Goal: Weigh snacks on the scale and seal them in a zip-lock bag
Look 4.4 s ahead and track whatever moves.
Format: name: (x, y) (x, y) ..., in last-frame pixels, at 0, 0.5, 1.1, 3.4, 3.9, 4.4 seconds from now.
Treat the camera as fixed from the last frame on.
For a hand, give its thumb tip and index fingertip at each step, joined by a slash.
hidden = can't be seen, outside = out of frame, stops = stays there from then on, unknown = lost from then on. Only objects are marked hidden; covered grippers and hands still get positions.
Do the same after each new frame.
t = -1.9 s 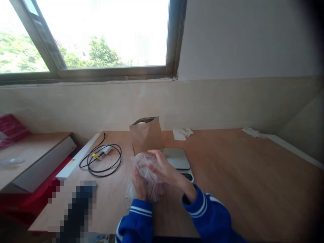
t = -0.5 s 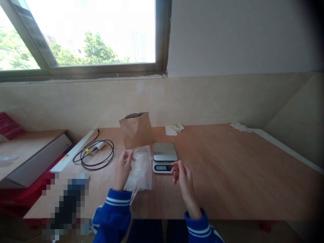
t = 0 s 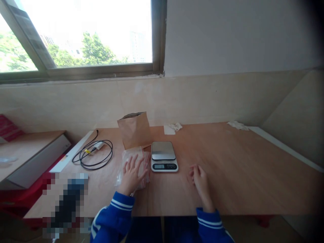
left hand: (145, 170)/(143, 159) (140, 169)/(137, 159) (136, 167)/(136, 158) (138, 114)/(137, 115) (138, 117)/(137, 120) unknown
right hand: (195, 165)/(190, 169) (196, 166)/(191, 169) (196, 169)/(194, 165) (177, 171)/(178, 165) stops

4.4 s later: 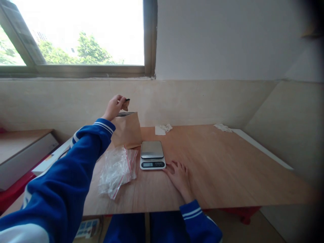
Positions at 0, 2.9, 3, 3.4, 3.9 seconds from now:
tan snack pieces: hidden hidden (126, 116) (138, 119) (151, 151)

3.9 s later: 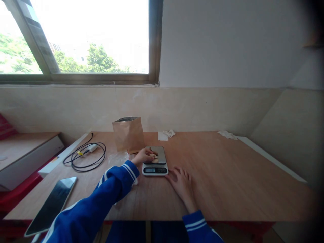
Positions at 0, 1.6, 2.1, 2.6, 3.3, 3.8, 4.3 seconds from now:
pale snack piece: hidden hidden hidden hidden (148, 140) (150, 157) (148, 158)
right hand: (167, 175)/(169, 171) (157, 164)/(154, 157) (162, 166)/(159, 162) (167, 163)/(167, 160) (168, 163)/(168, 160) stops

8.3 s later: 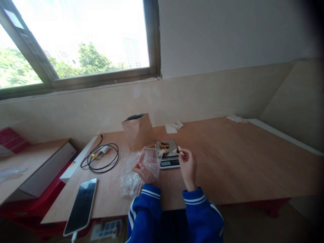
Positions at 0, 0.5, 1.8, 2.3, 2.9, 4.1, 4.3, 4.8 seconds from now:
clear zip-lock bag with red strip: (149, 163) (151, 163) (149, 166) (150, 163) (147, 165) (166, 162) (166, 162) (166, 166)
brown snack pieces: (164, 145) (164, 145) (163, 146) (153, 146) (148, 154) hidden hidden hidden
left hand: (140, 163)/(140, 163) (141, 164)/(141, 162) (143, 164)/(143, 160) (148, 158)/(153, 154) (137, 164)/(136, 160) (156, 164)/(157, 161) (153, 163)/(148, 156) (159, 164)/(159, 161)
right hand: (180, 153)/(181, 150) (173, 152)/(168, 147) (167, 146)/(164, 140) (156, 145)/(156, 144) (148, 148)/(150, 152) (177, 157)/(171, 154) (180, 156)/(173, 156) (176, 158)/(167, 154)

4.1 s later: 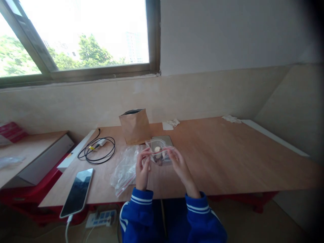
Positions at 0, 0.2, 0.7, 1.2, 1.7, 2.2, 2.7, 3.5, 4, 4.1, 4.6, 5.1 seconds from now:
clear zip-lock bag with red strip: (158, 155) (159, 155) (159, 159) (158, 159) (161, 161) stops
left hand: (149, 157)/(151, 153) (146, 156)/(142, 149) (152, 156)/(153, 154) (143, 155)/(146, 156) (149, 157)/(150, 157) (147, 158)/(148, 158) (146, 158)/(146, 159) (146, 158)/(146, 160) stops
right hand: (169, 151)/(164, 149) (172, 150)/(166, 150) (168, 152)/(160, 148) (176, 150)/(169, 153) (175, 153)/(171, 152) (180, 152)/(177, 151) (178, 153)/(175, 153) (178, 154)/(176, 153) (174, 155)/(174, 154) stops

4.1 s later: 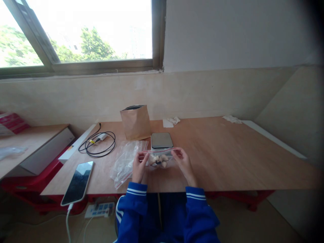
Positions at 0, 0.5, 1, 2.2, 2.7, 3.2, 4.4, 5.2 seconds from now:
right hand: (172, 152)/(172, 150) (173, 152)/(172, 151) (174, 152)/(173, 151) (169, 151)/(168, 149) (170, 152)/(168, 151) (170, 151)/(169, 150) (167, 152)/(166, 152) (163, 154)/(163, 154)

